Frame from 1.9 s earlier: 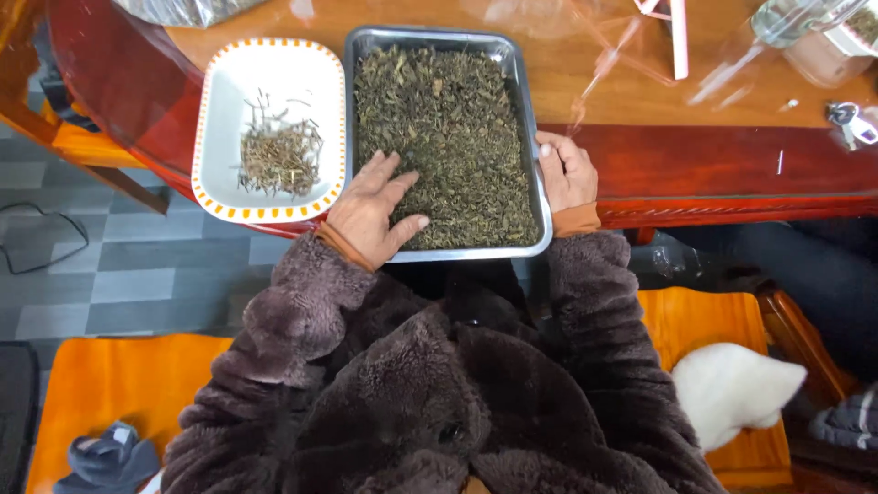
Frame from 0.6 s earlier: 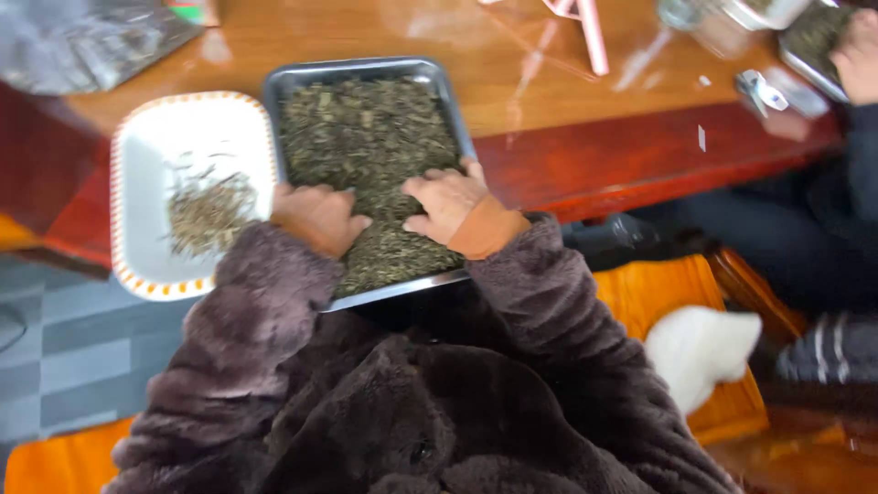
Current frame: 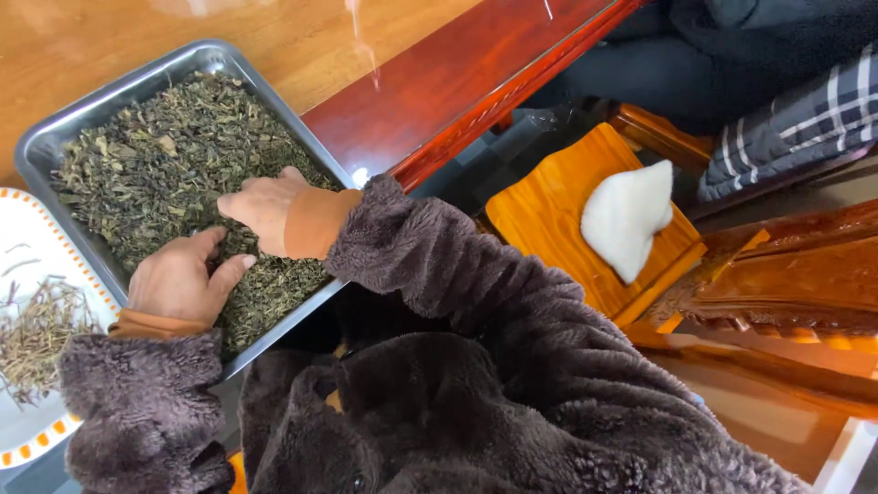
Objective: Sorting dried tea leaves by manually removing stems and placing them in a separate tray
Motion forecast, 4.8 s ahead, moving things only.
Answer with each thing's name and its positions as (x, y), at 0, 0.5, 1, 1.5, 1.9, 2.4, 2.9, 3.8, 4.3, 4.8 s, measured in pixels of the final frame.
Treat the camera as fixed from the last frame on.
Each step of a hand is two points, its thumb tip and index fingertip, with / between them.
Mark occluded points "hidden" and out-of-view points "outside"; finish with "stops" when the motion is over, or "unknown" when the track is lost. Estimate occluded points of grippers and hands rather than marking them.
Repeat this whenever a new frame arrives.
dried tea stem: hidden hidden hidden hidden hidden hidden (235, 168) (233, 202) (143, 258) outside
left hand: (249, 259)/(219, 229) (242, 250)/(226, 215) (122, 273)/(136, 258) (140, 309)/(131, 366) (152, 311)/(167, 348) (167, 298)/(179, 335) (165, 298)/(174, 305) (146, 287)/(138, 276) (145, 260)/(137, 267) (8, 329)/outside
right hand: (265, 240)/(238, 223) (238, 253)/(210, 221) (218, 201)/(201, 185) (263, 180)/(283, 180) (295, 179)/(282, 184) unknown

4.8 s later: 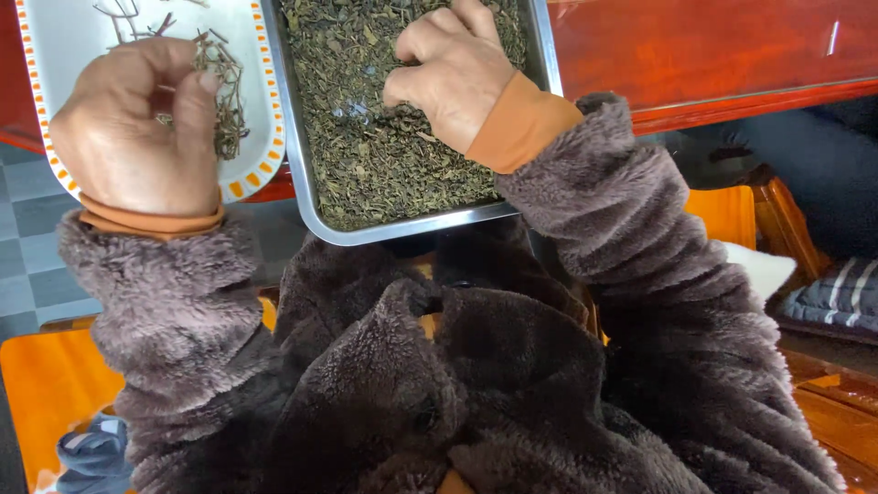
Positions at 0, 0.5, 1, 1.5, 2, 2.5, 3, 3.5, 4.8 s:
left hand: (206, 72)/(194, 58) (350, 116)/(349, 114) (374, 138)/(367, 137) (368, 126)/(362, 128) (397, 110)/(396, 121) (332, 92)/(343, 108) (266, 107)/(244, 85) (371, 220)/(380, 210) (376, 233)/(387, 228)
right hand: (423, 103)/(397, 104) (416, 70)/(418, 83) (424, 94)/(421, 99) (445, 78)/(439, 81) (410, 97)/(416, 106) (399, 99)/(398, 108) (399, 70)/(430, 84) (420, 52)/(448, 67) (441, 58)/(445, 76)

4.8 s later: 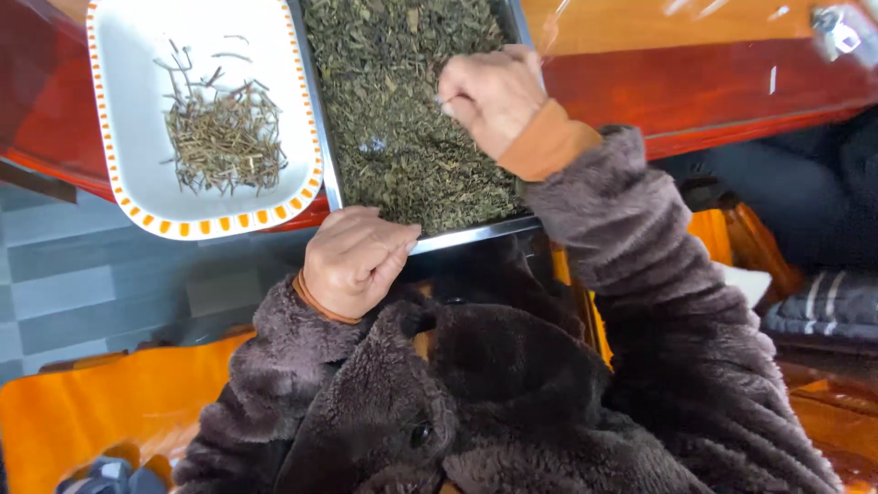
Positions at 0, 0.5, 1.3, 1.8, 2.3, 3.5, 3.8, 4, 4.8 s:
left hand: (407, 244)/(414, 241) (415, 235)/(416, 234) (373, 148)/(375, 128) (383, 149)/(384, 128) (320, 160)/(311, 138) (269, 216)/(273, 212) (331, 190)/(332, 186) (399, 148)/(393, 127) (395, 133)/(397, 135)
right hand: (452, 100)/(457, 114) (529, 129)/(530, 122) (530, 141)/(527, 137) (527, 144)/(525, 133) (504, 209)/(506, 155) (524, 187)/(496, 174) (484, 138)/(440, 115) (454, 146)/(420, 134) (492, 96)/(487, 83)

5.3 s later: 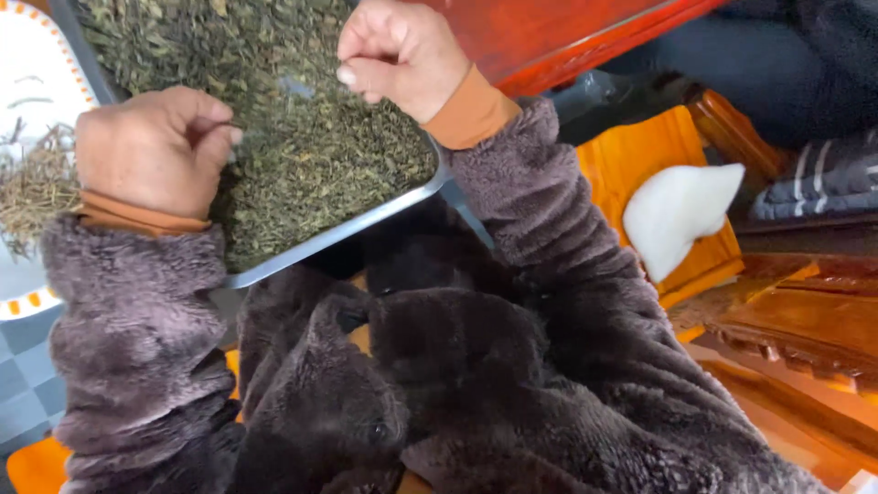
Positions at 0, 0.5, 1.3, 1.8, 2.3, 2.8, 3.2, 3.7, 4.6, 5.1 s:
left hand: (237, 119)/(232, 112) (255, 145)/(274, 136) (197, 197)/(225, 160) (207, 223)/(227, 188) (204, 222)/(220, 192) (188, 252)/(161, 228) (192, 261)/(136, 242) (197, 263)/(147, 247) (190, 265)/(157, 243) (191, 265)/(160, 242)
right hand: (340, 71)/(351, 66) (356, 132)/(344, 144) (321, 158)/(291, 162) (317, 93)/(324, 90) (309, 136)/(290, 126) (299, 115)/(314, 122) (281, 189)/(225, 194) (272, 138)/(281, 140) (277, 157)/(263, 139) (245, 153)/(226, 154)

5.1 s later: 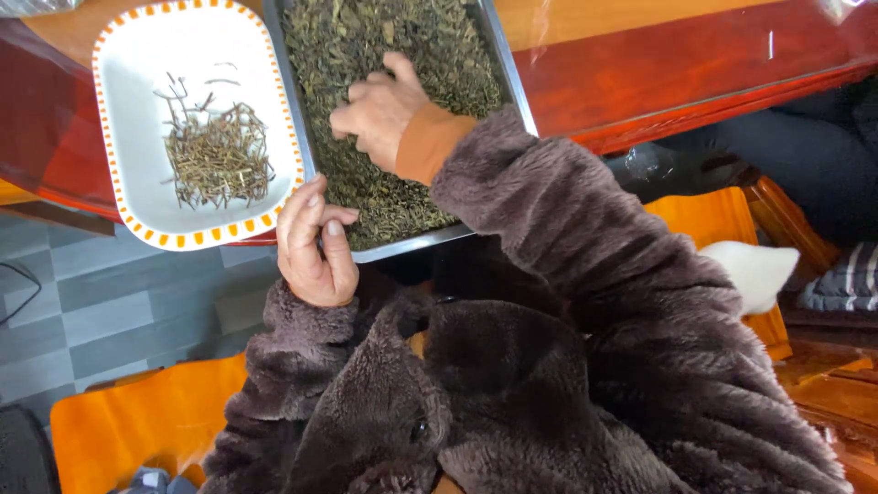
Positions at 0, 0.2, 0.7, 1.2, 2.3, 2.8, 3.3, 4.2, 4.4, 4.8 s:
dried tea stem: hidden hidden hidden hidden hidden hidden hidden (295, 116) (210, 117) hidden
left hand: (327, 224)/(316, 197) (327, 224)/(316, 198) (329, 222)/(326, 200) (333, 219)/(335, 199) (342, 221)/(347, 204) (333, 140)/(335, 138) (357, 156)/(369, 158) (292, 115)/(290, 118) (195, 115)/(193, 115) (412, 105)/(416, 120)
right hand: (362, 146)/(347, 144) (368, 142)/(358, 145) (413, 113)/(407, 129) (380, 166)/(396, 165) (318, 122)/(331, 117) (359, 63)/(378, 82) (489, 105)/(488, 103) (493, 118)/(490, 120) (510, 112)/(510, 104) (524, 103)/(526, 74)

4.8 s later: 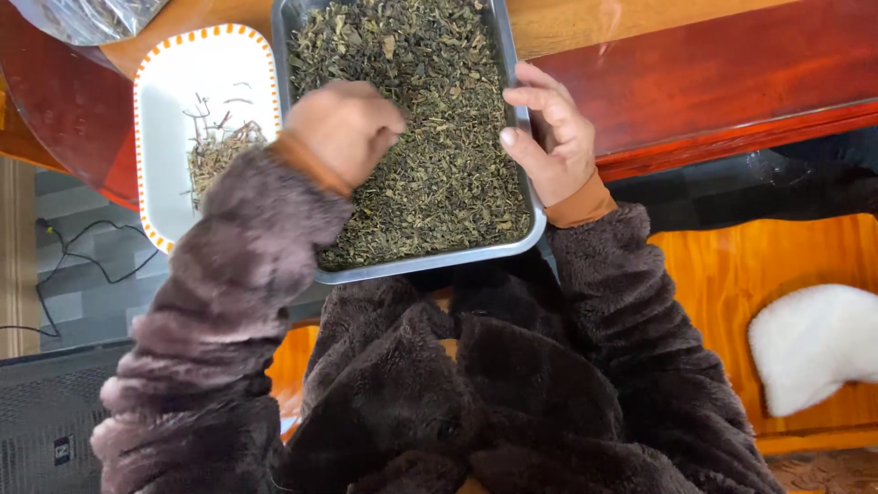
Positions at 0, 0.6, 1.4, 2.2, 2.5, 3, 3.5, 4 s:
dried tea stem: hidden hidden hidden (358, 151) (355, 156) (336, 151) (199, 138) hidden
left hand: (393, 127)/(396, 143) (403, 155)/(399, 155) (380, 158)/(388, 154) (350, 158)/(357, 151) (342, 161)/(350, 155) (323, 155)/(325, 148) (194, 135)/(188, 131) (367, 187)/(368, 174)
right hand: (503, 131)/(507, 97) (500, 134)/(500, 105) (495, 131)/(494, 108) stops

